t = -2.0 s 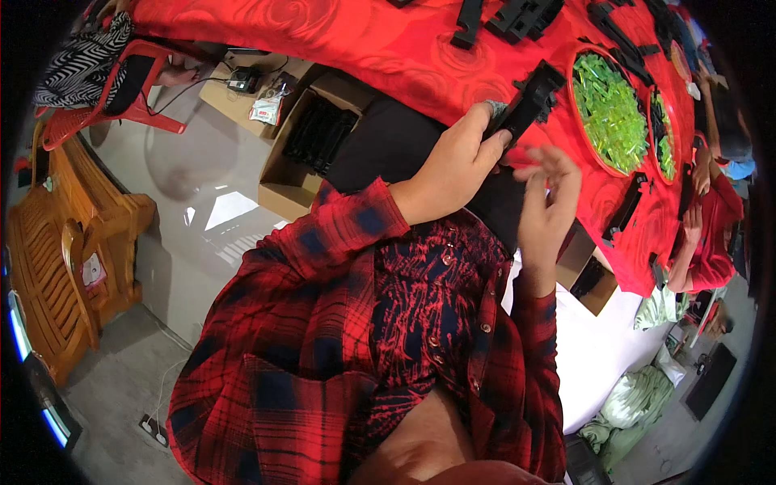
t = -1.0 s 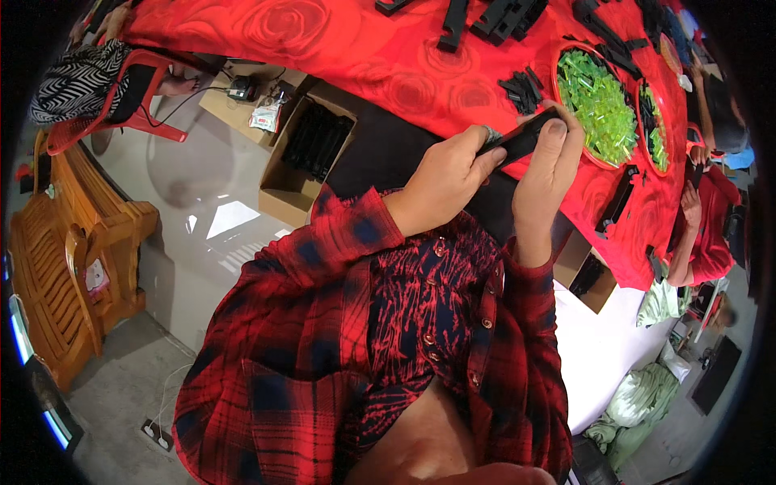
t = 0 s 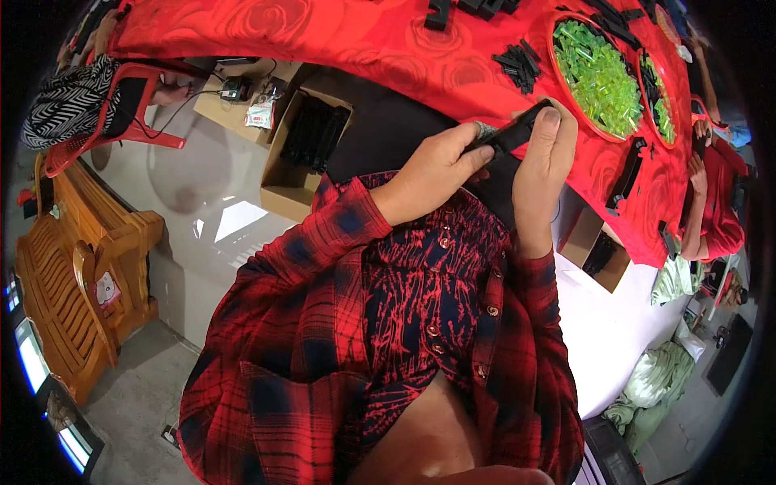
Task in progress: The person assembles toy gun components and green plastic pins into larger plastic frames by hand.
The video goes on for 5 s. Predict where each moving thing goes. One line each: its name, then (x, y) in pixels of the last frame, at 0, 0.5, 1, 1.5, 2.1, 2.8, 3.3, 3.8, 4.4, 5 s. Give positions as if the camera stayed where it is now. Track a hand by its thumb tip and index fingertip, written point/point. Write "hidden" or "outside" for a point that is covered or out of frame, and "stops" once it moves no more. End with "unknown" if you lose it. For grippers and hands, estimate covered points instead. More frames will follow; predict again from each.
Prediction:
long black plastic frame: (495, 144) (489, 139) (494, 141) (515, 100) (513, 102) (503, 92) (504, 90) (504, 87) (495, 96) (489, 102)
left hand: (491, 155)/(495, 145) (484, 145)/(483, 127) (491, 149)/(479, 139) (516, 110)/(505, 110) (498, 103)/(519, 92) (500, 103)/(498, 107) (499, 100)/(491, 101) (500, 97)/(489, 100) (494, 95)/(492, 107) (486, 116)/(485, 112)
right hand: (550, 110)/(541, 102) (541, 110)/(535, 97) (536, 117)/(543, 99) (556, 64)/(547, 65) (553, 44)/(534, 56) (541, 35)/(531, 61) (549, 46)/(537, 51) (550, 48)/(543, 48) (545, 53)/(531, 69) (525, 51)/(512, 57)

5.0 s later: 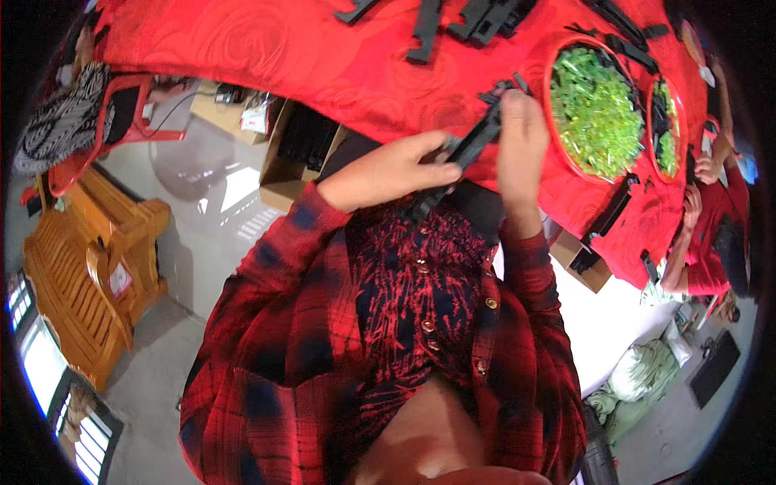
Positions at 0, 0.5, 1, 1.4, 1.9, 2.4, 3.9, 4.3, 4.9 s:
long black plastic frame: (466, 152) (428, 143) (453, 128) (447, 120) (447, 119) (453, 115) (452, 117) (448, 123) (460, 144)
small translucent green pin: hidden hidden hidden hidden hidden (465, 99) (466, 105) (463, 102) (547, 113)
left hand: (457, 173)/(461, 159) (430, 163)/(423, 152) (453, 146)/(439, 128) (443, 132)/(424, 110) (444, 127)/(427, 108) (451, 120)/(426, 104) (454, 121)/(429, 105) (434, 117)/(424, 104) (449, 141)/(471, 131)
right hand: (513, 96)/(501, 95) (477, 121)/(471, 94) (572, 103)/(576, 87) (585, 99)/(580, 82) (594, 88)/(600, 72) (474, 100)/(472, 90) (478, 106)/(466, 94) (472, 100)/(465, 92) (560, 119)/(559, 110)

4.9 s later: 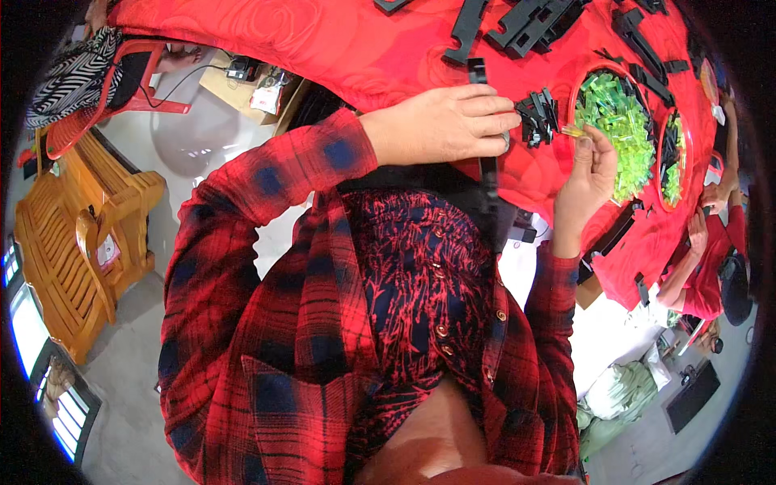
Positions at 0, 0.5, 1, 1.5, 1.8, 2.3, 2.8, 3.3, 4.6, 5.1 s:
long black plastic frame: (487, 148) (468, 126) (464, 115) stops
small translucent green pin: (572, 131) (555, 130) (488, 113) (477, 109) stops
left hand: (477, 143)/(500, 138) (446, 138)/(459, 109) (454, 131)/(447, 104) (457, 128)/(443, 101) (457, 128)/(437, 104) (455, 130)/(439, 104) (443, 129)/(432, 103) (442, 130)/(430, 106) stops
right hand: (584, 138)/(584, 130) (568, 135)/(567, 124) (491, 115)/(497, 106) (482, 108)/(488, 101) (482, 109)/(487, 100) (480, 108)/(487, 102) (487, 107)/(494, 97) (482, 107)/(489, 98) (478, 106)/(484, 98) (485, 107)/(492, 100)

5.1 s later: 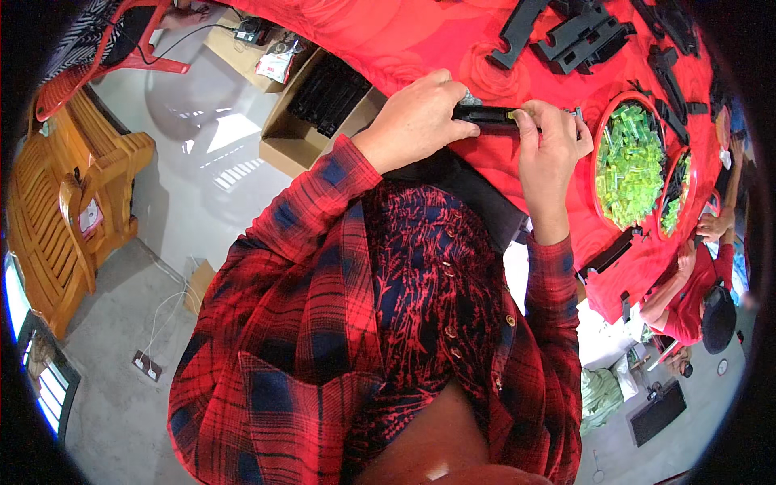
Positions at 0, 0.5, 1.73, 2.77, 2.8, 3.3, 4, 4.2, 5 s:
long black plastic frame: (490, 116) (490, 119) (532, 191) (541, 188) (541, 178) (489, 109) (471, 106) stops
small translucent green pin: (513, 115) (508, 115) hidden hidden hidden (569, 131) (507, 113) (504, 115) (512, 113)
left hand: (473, 132)/(455, 105) (472, 133)/(457, 107) (508, 167)/(516, 179) (535, 209)/(556, 165) (532, 205)/(556, 158) (481, 123)/(488, 97) (455, 120)/(448, 92) stops
right hand: (517, 115)/(526, 109) (512, 111)/(520, 107) (584, 144)/(587, 137) (576, 150)/(554, 135) (581, 156)/(562, 140) (578, 139)/(581, 133) (513, 117)/(521, 110) (511, 117)/(519, 111) (516, 121)/(523, 114)

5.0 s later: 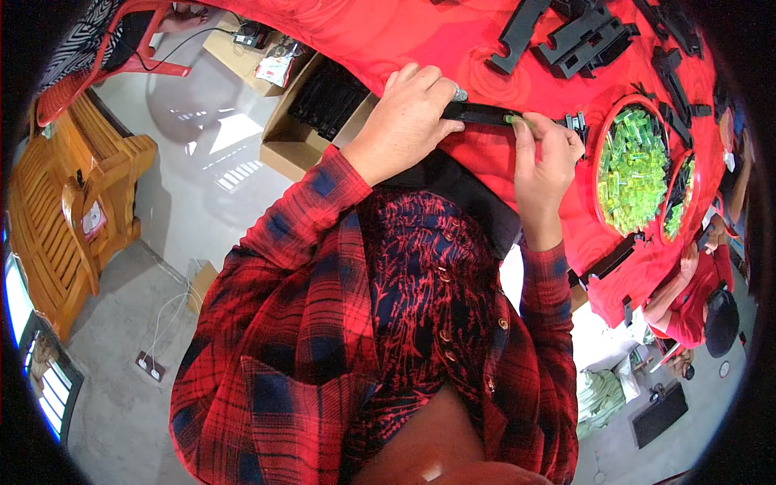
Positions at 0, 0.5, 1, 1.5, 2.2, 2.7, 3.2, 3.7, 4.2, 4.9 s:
long black plastic frame: (473, 114) (467, 123) (517, 187) (501, 222) (495, 216) (486, 228) (482, 194) (481, 189) (484, 193) (451, 170)
left hand: (457, 126)/(447, 99) (450, 150)/(435, 112) (494, 208)/(518, 161) (493, 222)/(486, 217) (486, 214)/(488, 200) (490, 211)/(498, 228) (475, 174)/(496, 189) (473, 171)/(494, 177) (477, 177)/(494, 181) (438, 163)/(450, 152)
right hand: (516, 127)/(523, 120) (632, 176)/(640, 175) (614, 186)/(602, 166) (578, 211)/(563, 181) (565, 231)/(556, 197) (575, 198)/(551, 173) (529, 220)/(530, 209) (481, 212)/(506, 185) (477, 200)/(504, 180) (437, 184)/(465, 162)

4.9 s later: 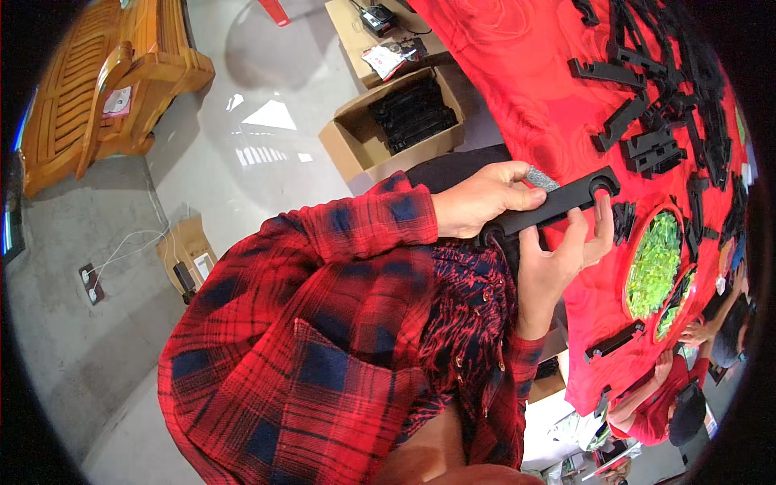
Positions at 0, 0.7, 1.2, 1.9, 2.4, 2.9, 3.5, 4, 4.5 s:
long black plastic frame: (549, 205) (394, 121) (410, 108) hidden hidden hidden hidden hidden hidden
long black plastic frame: (621, 121) (621, 121) (621, 121) (621, 121) (621, 121) (609, 119) (609, 149) (606, 158) (617, 160)
left hand: (542, 195)/(547, 192) (402, 145)/(385, 133) (411, 127)/(403, 116) (407, 120)/(405, 105) (603, 116)/(605, 79) (603, 131)/(604, 96) (581, 172)/(600, 144) (588, 181)/(599, 129) (617, 147)/(624, 123)
right hand: (532, 213)/(571, 199) (536, 202)/(539, 184) (553, 224)/(551, 211) (558, 234)/(562, 215) (570, 211)/(575, 197) (583, 235)/(591, 223) (646, 246)/(650, 253) (648, 245)/(649, 254) (705, 293)/(706, 286)

